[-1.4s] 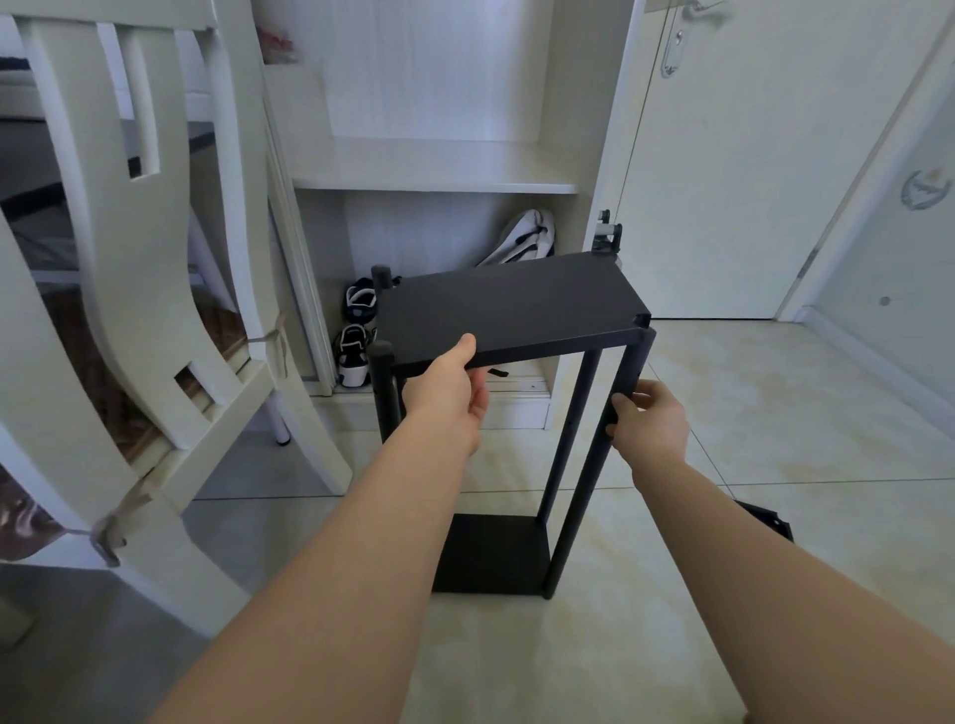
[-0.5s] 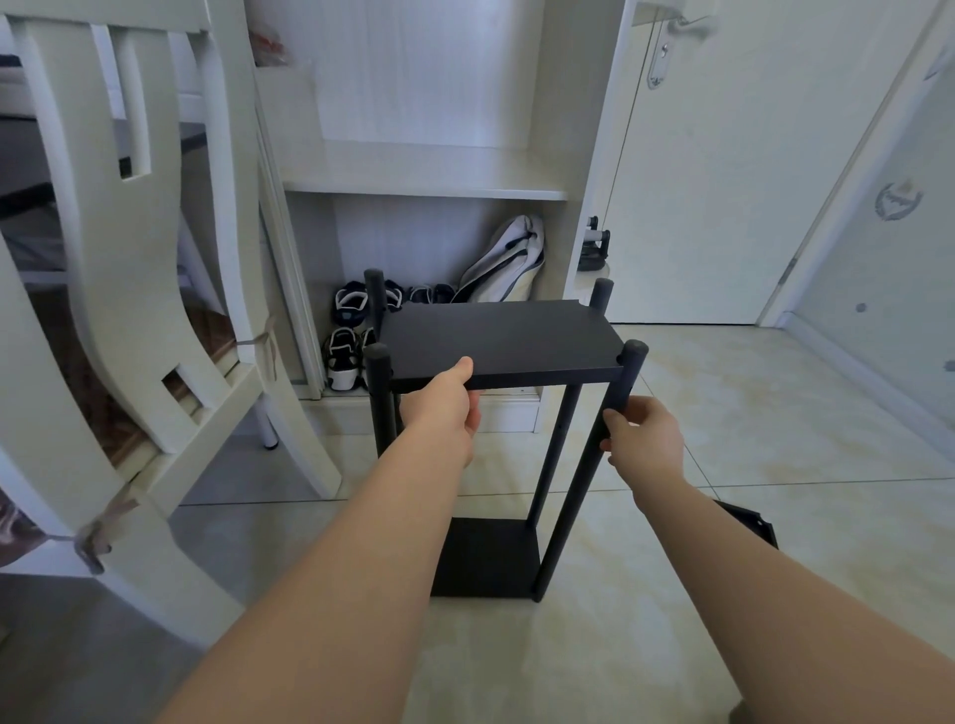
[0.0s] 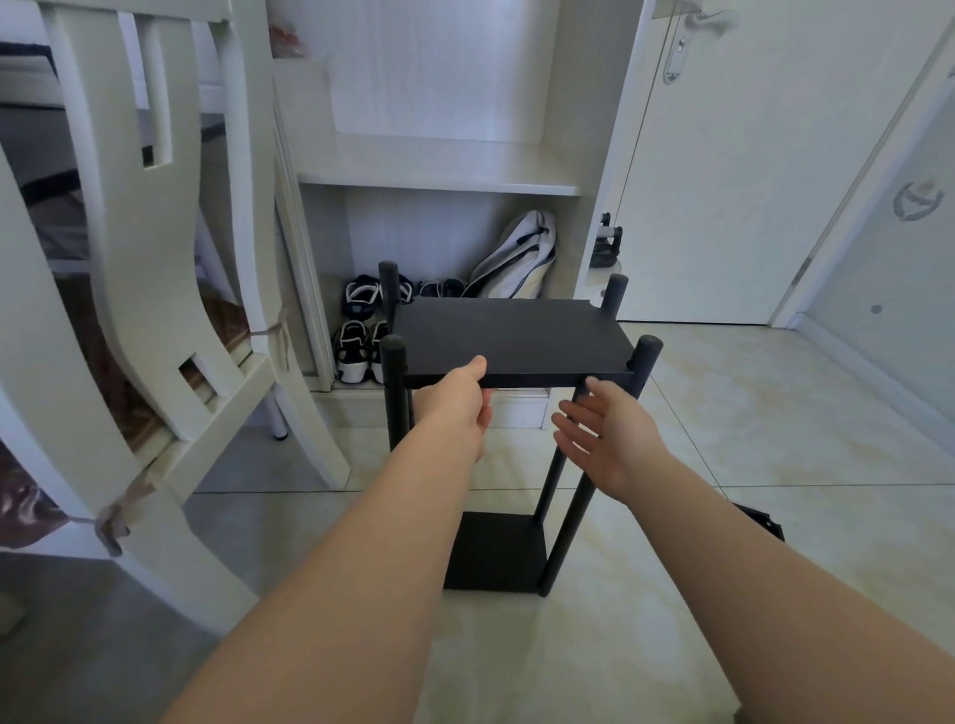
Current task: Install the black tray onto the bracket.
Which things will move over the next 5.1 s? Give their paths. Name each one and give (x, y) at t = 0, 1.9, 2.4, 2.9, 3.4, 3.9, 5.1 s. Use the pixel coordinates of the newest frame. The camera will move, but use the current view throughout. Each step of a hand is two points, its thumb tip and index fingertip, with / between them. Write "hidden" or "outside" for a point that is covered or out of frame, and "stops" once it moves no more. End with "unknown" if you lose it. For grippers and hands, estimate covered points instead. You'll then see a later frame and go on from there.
black shelf tray: (510, 340) (498, 459) (498, 461) (499, 461) (496, 454) (492, 442) (555, 520)
black four-pole bracket frame: (503, 451) (503, 451) (503, 451) (494, 459) (493, 456) (511, 456) (587, 497)
right hand: (581, 385)/(570, 401) (534, 495)/(534, 499) (537, 499)/(534, 500) (536, 497)/(534, 501) (536, 498)/(528, 501) (564, 418)/(555, 406) (636, 466)/(633, 458)

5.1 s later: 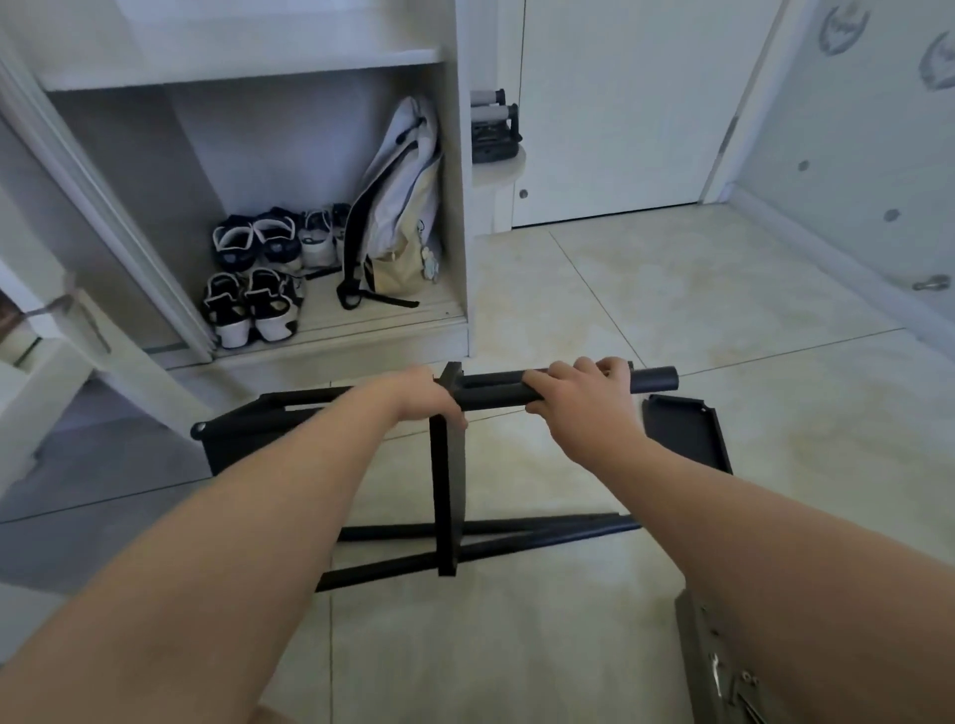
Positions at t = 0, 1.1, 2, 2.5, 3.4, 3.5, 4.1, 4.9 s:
black shelf tray: (449, 470) (440, 451) (437, 469) (439, 468) (433, 470) (429, 467) (417, 484) (423, 479)
black four-pole bracket frame: (440, 455) (419, 465) (422, 481) (426, 482) (422, 479) (418, 476) (395, 472) (408, 459)
left hand: (470, 426)/(439, 399) (437, 443)/(431, 454) (435, 480)/(429, 482) (433, 480)/(430, 480) (428, 470)/(423, 476) (423, 469)/(418, 476) (449, 452)/(429, 420) (688, 566)/(671, 537)
right hand: (530, 392)/(528, 382) (513, 459)/(524, 451) (520, 499)/(533, 483) (519, 497)/(535, 478) (510, 471)/(523, 466) (505, 469)/(518, 464) (554, 486)/(553, 429) (753, 628)/(738, 597)

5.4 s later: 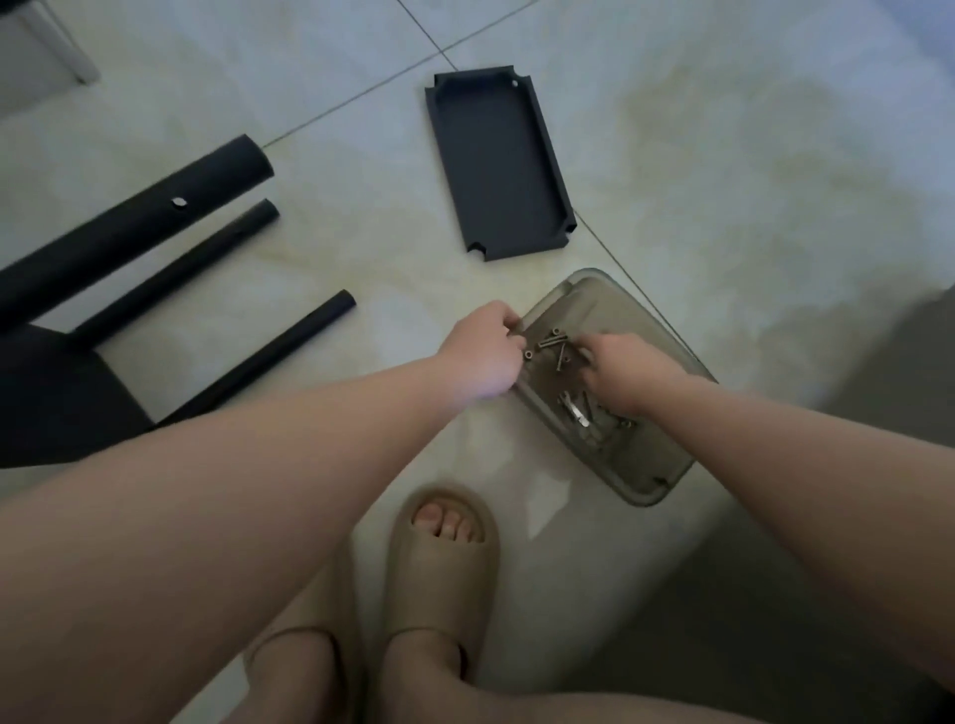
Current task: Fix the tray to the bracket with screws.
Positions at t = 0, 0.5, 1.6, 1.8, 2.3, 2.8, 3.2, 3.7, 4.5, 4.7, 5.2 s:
black shelf tray: (52, 397) (52, 397) (52, 397) (52, 397) outside outside outside outside outside outside outside
black four-pole bracket frame: (119, 306) (119, 306) (119, 306) (119, 306) (119, 306) (114, 310) (119, 315) (102, 317) (91, 322) (85, 326) (27, 333)
translucent gray hardware box: (609, 388) (590, 374) (571, 382) stops
left hand: (518, 337)/(526, 338) (489, 401)/(486, 391) outside outside outside outside outside outside outside outside outside
right hand: (586, 365)/(579, 347) (506, 376)/(519, 361) unknown

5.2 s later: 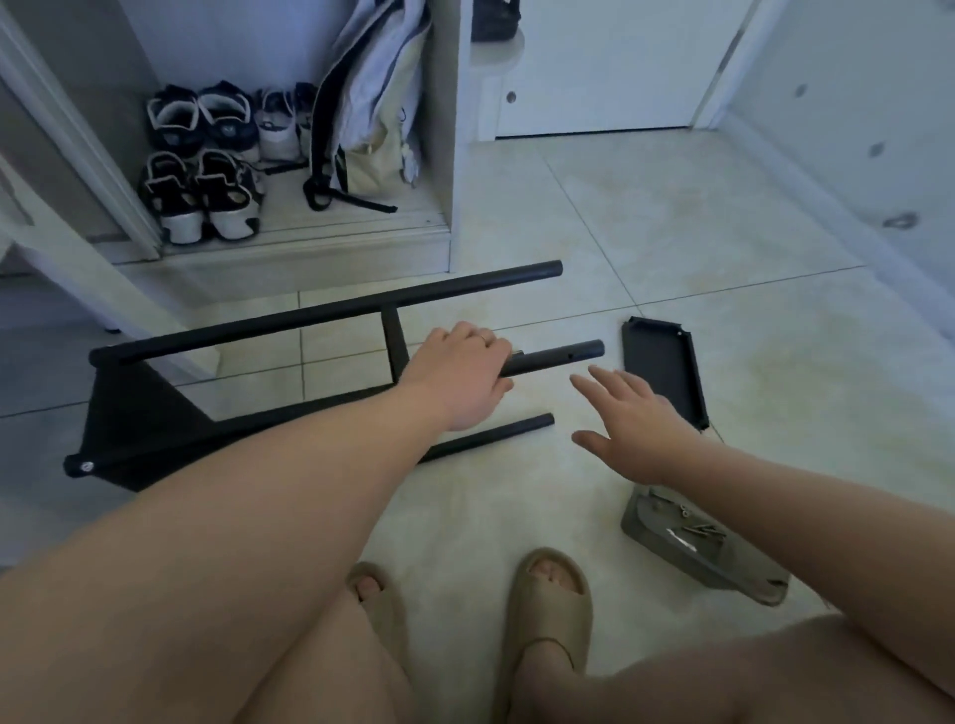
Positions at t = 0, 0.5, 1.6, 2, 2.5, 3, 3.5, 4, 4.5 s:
black shelf tray: (400, 366) (400, 366) (400, 366) (400, 366) (400, 366) (400, 366) (400, 366) (411, 375) (455, 412)
black four-pole bracket frame: (366, 385) (366, 385) (366, 385) (366, 385) (366, 385) (366, 385) (395, 382) (401, 386) (443, 421)
silver screw: (409, 392) (409, 392) (409, 392) (409, 392) (409, 392) (409, 392) (409, 392) (408, 406) (451, 465)
small silver nut: hidden hidden hidden hidden (675, 426) (452, 351) hidden hidden hidden
left hand: (512, 372)/(503, 353) (647, 466)/(637, 448) (639, 497)/(640, 502) (640, 495)/(630, 492) (577, 421)/(567, 431) (413, 331)/(450, 373) (362, 350)/(362, 364) (401, 359)/(395, 387) (445, 415)/(438, 440)
right hand: (571, 429)/(573, 370) (699, 501)/(699, 466) (661, 511)/(661, 500) (668, 508)/(666, 503) (675, 429)/(668, 424) (460, 358)/(443, 338) (412, 382)/(419, 353) (402, 400)/(430, 399) (444, 461)/(481, 457)

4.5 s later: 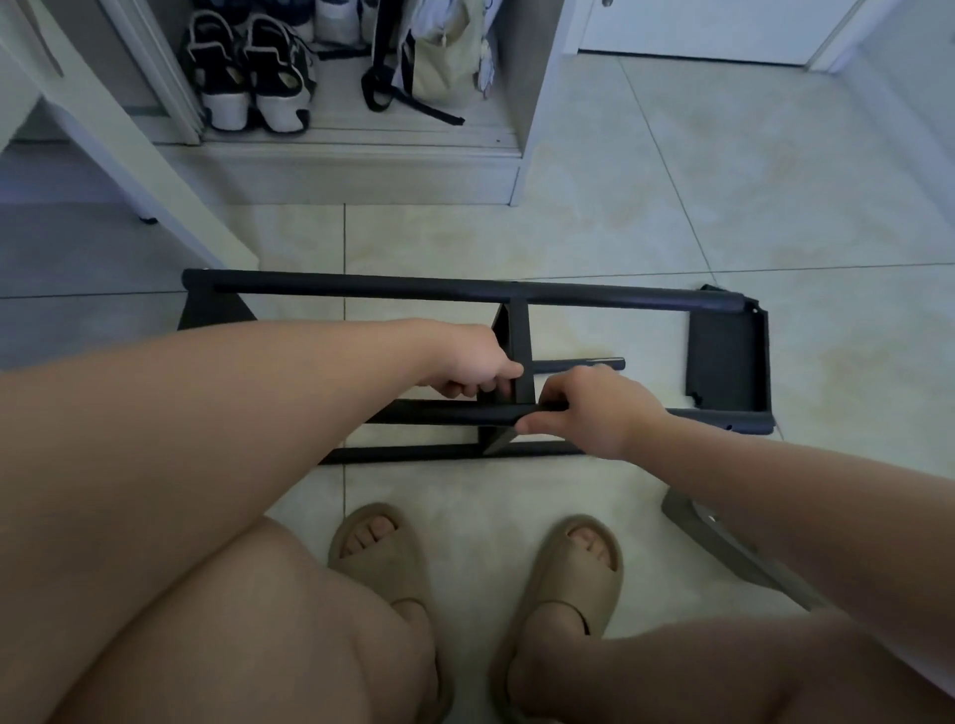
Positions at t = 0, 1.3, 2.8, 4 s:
black shelf tray: (513, 366) (536, 388) stops
black four-pole bracket frame: (485, 369) (504, 392) (498, 402) (499, 403)
silver screw: (518, 428) (546, 450) stops
left hand: (514, 371)/(501, 397) (485, 411)/(519, 411) (522, 400)/(529, 409) (531, 428)/(537, 428)
right hand: (512, 424)/(550, 423) (536, 453)/(556, 331) stops

